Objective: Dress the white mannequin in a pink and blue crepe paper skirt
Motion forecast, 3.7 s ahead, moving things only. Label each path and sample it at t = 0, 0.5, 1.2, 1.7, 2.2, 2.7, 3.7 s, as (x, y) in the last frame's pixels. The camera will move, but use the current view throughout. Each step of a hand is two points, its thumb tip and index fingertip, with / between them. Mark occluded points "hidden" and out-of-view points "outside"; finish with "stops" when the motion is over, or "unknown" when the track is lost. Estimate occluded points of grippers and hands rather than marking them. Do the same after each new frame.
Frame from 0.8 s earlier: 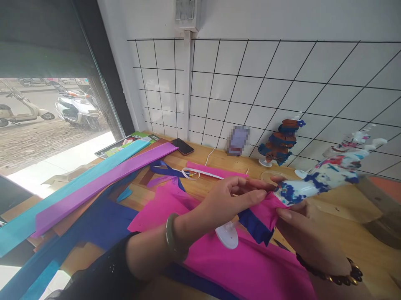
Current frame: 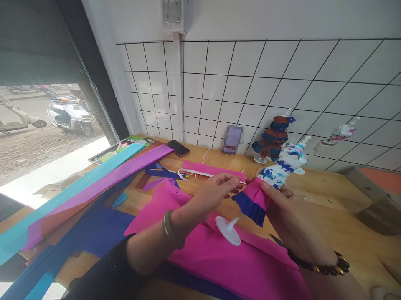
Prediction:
white mini mannequin with blue-patterned bodice: (276, 174) (278, 172) (271, 173) (271, 173) (269, 175) (266, 176) (264, 176)
left hand: (243, 179)/(245, 184) (238, 200)/(249, 180) (236, 197)/(234, 203) (239, 203)/(237, 207) (238, 203)/(237, 207) (242, 208)/(249, 210) (243, 211)/(250, 212)
right hand: (261, 181)/(260, 179) (269, 176)/(261, 180) (267, 178)/(258, 181) (265, 177)/(258, 180) (258, 182)/(256, 181) (256, 181)/(254, 179) (254, 183)/(252, 181)

